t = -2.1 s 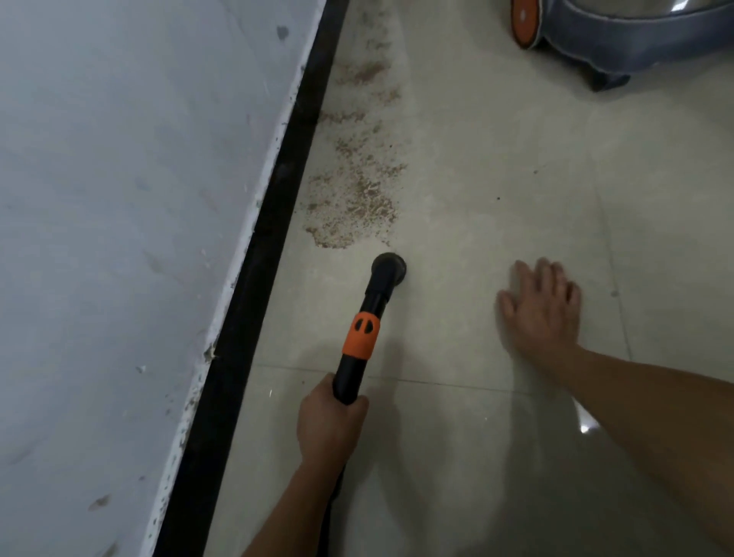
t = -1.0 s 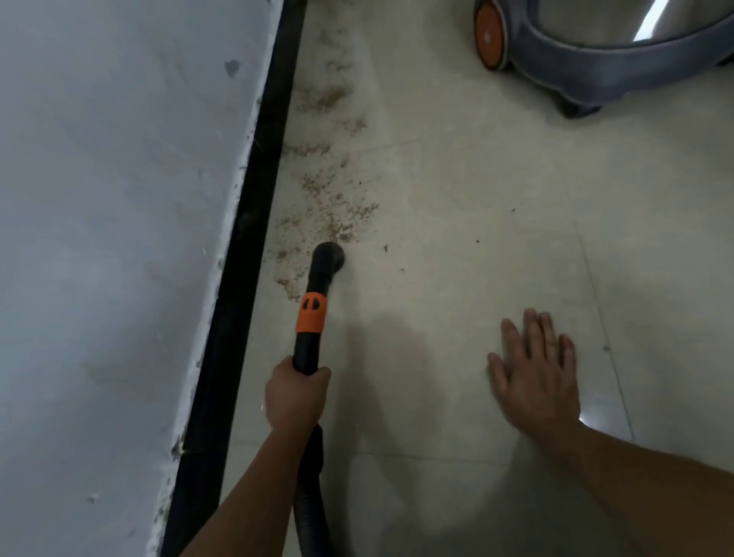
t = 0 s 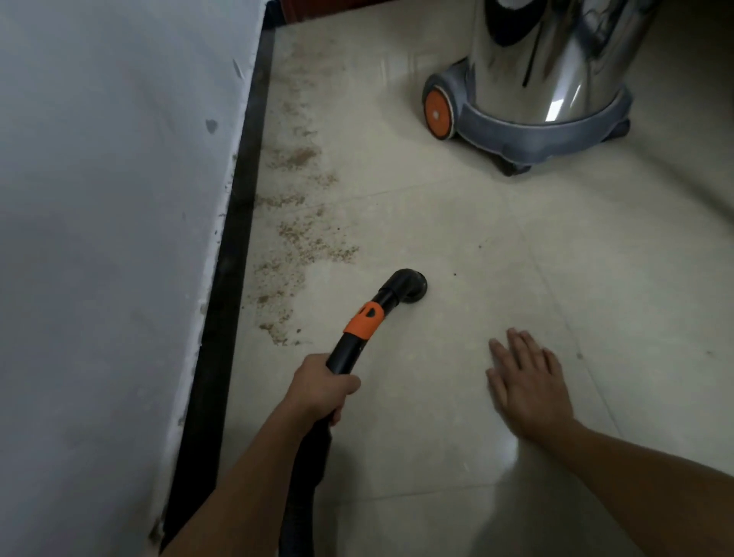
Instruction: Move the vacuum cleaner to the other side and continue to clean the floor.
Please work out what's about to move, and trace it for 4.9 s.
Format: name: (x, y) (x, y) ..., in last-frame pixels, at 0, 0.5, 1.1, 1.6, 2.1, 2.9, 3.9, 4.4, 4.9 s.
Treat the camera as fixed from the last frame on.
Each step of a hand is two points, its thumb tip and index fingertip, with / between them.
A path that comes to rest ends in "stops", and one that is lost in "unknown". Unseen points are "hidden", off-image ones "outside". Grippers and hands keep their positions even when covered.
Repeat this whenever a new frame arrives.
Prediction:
black vacuum hose wand with orange collar: (364, 320) (466, 275) (416, 338) (310, 392) (246, 353) (264, 324) (281, 379) (319, 333) (401, 319)
left hand: (351, 386)/(344, 381) (443, 329)/(438, 319) (409, 404)/(403, 396) (305, 470)/(291, 458) (258, 415)/(244, 413) (276, 385)/(260, 381) (289, 446)/(276, 440) (324, 397)/(314, 390) (389, 379)/(380, 370)
right hand: (492, 368)/(498, 346) (558, 328)/(563, 308) (564, 327)/(566, 309) (469, 338)/(469, 316) (465, 338)/(469, 314) (464, 337)/(468, 314) (463, 335)/(468, 312) (465, 336)/(468, 313) (468, 331)/(467, 313)

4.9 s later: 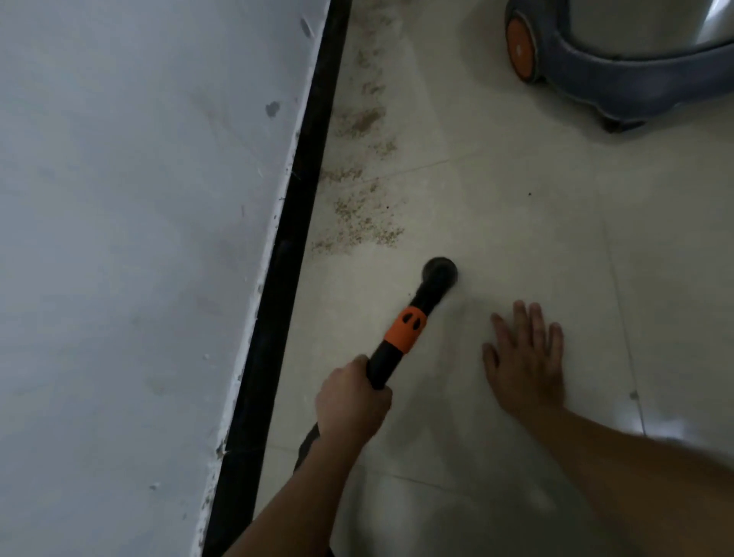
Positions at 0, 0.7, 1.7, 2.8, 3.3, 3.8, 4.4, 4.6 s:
black vacuum hose wand with orange collar: (405, 328) (480, 212) (360, 317) (346, 272) (292, 308) (284, 284) (295, 230) (288, 255)
left hand: (380, 386)/(374, 376) (450, 265)/(445, 251) (334, 369)/(332, 362) (342, 323)/(337, 317) (301, 356)/(296, 354) (290, 327)/(283, 322) (304, 272)/(297, 269) (297, 300)/(294, 299)
right hand: (492, 343)/(503, 318) (491, 342)/(509, 317) (484, 255)/(498, 233) (481, 255)/(495, 237) (473, 256)/(493, 229) (420, 283)/(436, 263) (429, 271)/(448, 246) (431, 271)/(449, 243)

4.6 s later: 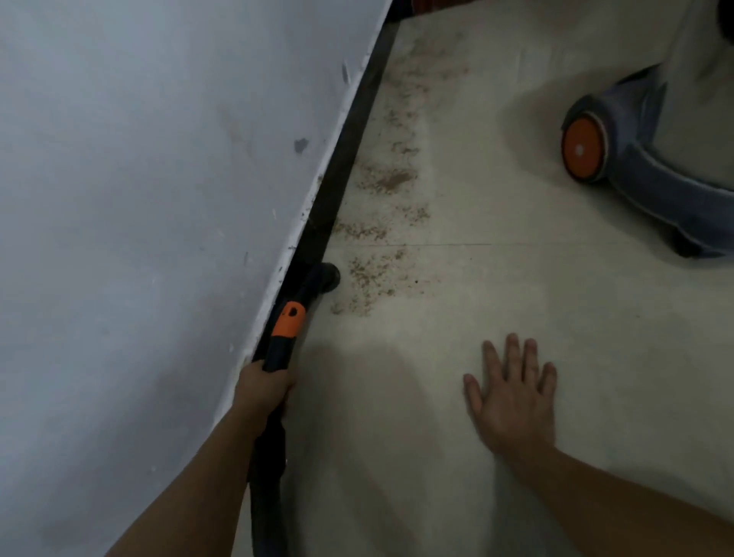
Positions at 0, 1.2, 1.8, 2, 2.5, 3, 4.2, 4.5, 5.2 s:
black vacuum hose wand with orange collar: (289, 320) (285, 336) (327, 299) (333, 289) (326, 335) (342, 316) (420, 300) (368, 273) (447, 341)
left hand: (290, 383)/(285, 380) (288, 400)/(284, 400) (321, 357)/(315, 352) (330, 349)/(324, 344) (311, 403)/(304, 398) (334, 380)/(328, 373) (419, 363)/(412, 353) (378, 328)/(372, 322) (435, 405)/(425, 389)
right hand: (471, 375)/(492, 342) (469, 376)/(492, 344) (469, 380)/(492, 355) (470, 379)/(492, 352) (470, 374)/(491, 340) (546, 322)/(568, 297) (540, 302)/(559, 282) (538, 302)/(556, 281) (536, 303)/(551, 281)

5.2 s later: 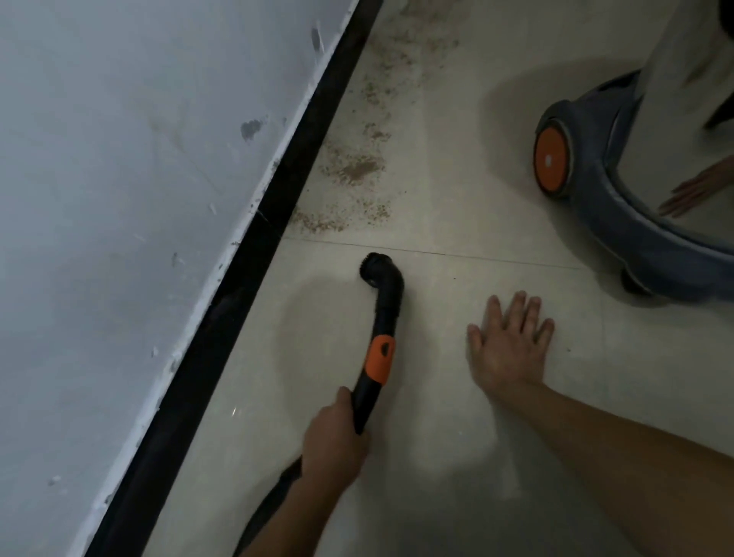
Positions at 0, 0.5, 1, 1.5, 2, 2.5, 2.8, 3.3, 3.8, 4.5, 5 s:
black vacuum hose wand with orange collar: (380, 358) (497, 364) (555, 323) (420, 323) (418, 302) (484, 251) (584, 75) (465, 144) (464, 195) (479, 189) (402, 212)
left hand: (358, 423)/(350, 406) (453, 422)/(456, 395) (290, 407)/(280, 415) (297, 386)/(273, 360) (314, 395)/(309, 400) (334, 372)/(340, 398) (311, 370)/(305, 365) (331, 304)/(297, 298) (331, 306)/(304, 296) (332, 308)/(307, 304) (330, 304)/(308, 300)
right hand: (475, 325)/(497, 301) (482, 332)/(481, 342) (527, 330)/(541, 336) (408, 338)/(421, 332) (398, 308)/(402, 315) (451, 320)/(455, 320) (576, 192)/(596, 182) (503, 206)/(513, 198) (493, 257)/(495, 251) (498, 257)/(502, 257) (443, 256)/(440, 244)

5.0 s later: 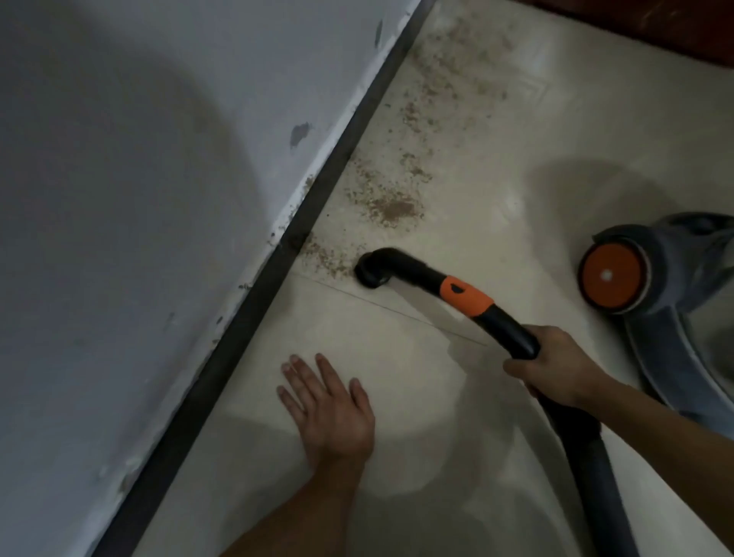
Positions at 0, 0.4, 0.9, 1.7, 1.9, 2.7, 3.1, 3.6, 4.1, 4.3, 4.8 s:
black vacuum hose wand with orange collar: (466, 297) (454, 313) (429, 304) (394, 288) (398, 283) (509, 261) (481, 243) (438, 208) (414, 213) (409, 254) (485, 272)
left hand: (352, 384)/(317, 366) (351, 385)/(318, 366) (353, 385)/(319, 364) (348, 384)/(315, 350) (341, 386)/(313, 351) (370, 321)/(343, 296) (367, 326)/(346, 298) (367, 326)/(344, 303) (365, 323)/(343, 298) (360, 324)/(341, 296) (357, 328)/(344, 306)
right hand: (510, 368)/(511, 354) (498, 379)/(506, 370) (469, 365)/(473, 355) (430, 340)/(440, 337) (432, 335)/(442, 334) (524, 327)/(531, 329) (495, 307)/(504, 310) (458, 267)/(464, 267) (439, 274)/(448, 272) (448, 310)/(455, 305) (515, 340)/(521, 339)

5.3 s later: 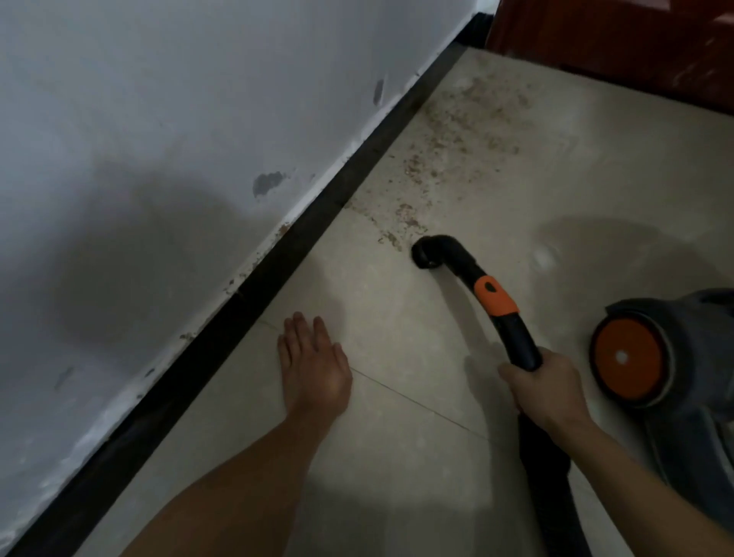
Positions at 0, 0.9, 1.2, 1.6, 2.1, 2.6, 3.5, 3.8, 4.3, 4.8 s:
black vacuum hose wand with orange collar: (495, 296) (459, 228) (432, 239) (411, 207) (456, 316) (546, 324) (491, 247) (479, 210) (463, 188) (445, 190)
left hand: (333, 345)/(312, 318) (333, 345)/(314, 324) (333, 345)/(314, 326) (332, 345)/(314, 326) (329, 346)/(310, 321) (333, 346)/(317, 327) (370, 282)/(351, 265) stops
right hand: (502, 370)/(510, 375) (461, 291)/(469, 292) (439, 302)/(446, 301) (413, 264)/(421, 263) (482, 393)/(493, 389) (537, 399)/(549, 402) (485, 307)/(492, 307) (476, 265)/(483, 263) (458, 240)/(466, 238) (447, 242)/(454, 241)

